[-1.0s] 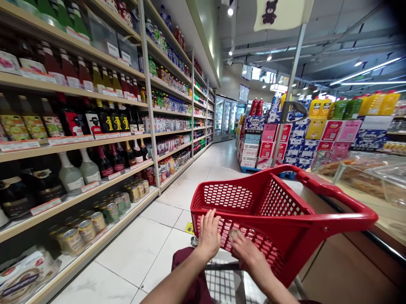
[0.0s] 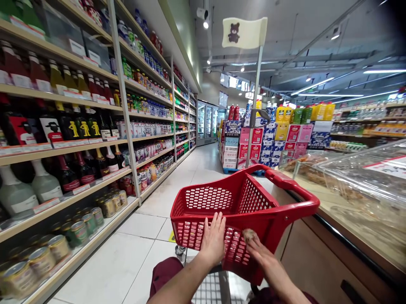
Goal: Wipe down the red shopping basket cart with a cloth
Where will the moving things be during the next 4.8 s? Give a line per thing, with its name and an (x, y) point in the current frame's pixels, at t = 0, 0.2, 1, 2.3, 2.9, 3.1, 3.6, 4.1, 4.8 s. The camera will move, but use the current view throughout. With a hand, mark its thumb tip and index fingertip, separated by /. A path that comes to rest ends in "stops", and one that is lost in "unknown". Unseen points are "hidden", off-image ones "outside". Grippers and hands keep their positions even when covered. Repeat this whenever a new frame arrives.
small crumpled beige cloth: (249, 236) (275, 202) (294, 196) (220, 212) (249, 205) (294, 198) (272, 237) (247, 231) (181, 243)
left hand: (221, 240)/(224, 216) (223, 240)/(226, 215) (201, 237)/(206, 214) (179, 240)/(182, 216) (179, 238)/(182, 216) (178, 237)/(181, 215) (174, 236)/(181, 214) (176, 239)/(183, 216) (161, 250)/(165, 225)
right hand: (258, 244)/(246, 235) (277, 238)/(264, 226) (288, 209)/(276, 199) (232, 225)/(217, 215) (262, 217)/(248, 207) (297, 216)/(287, 203) (288, 249)/(273, 236) (256, 243)/(244, 232) (185, 245)/(174, 241)

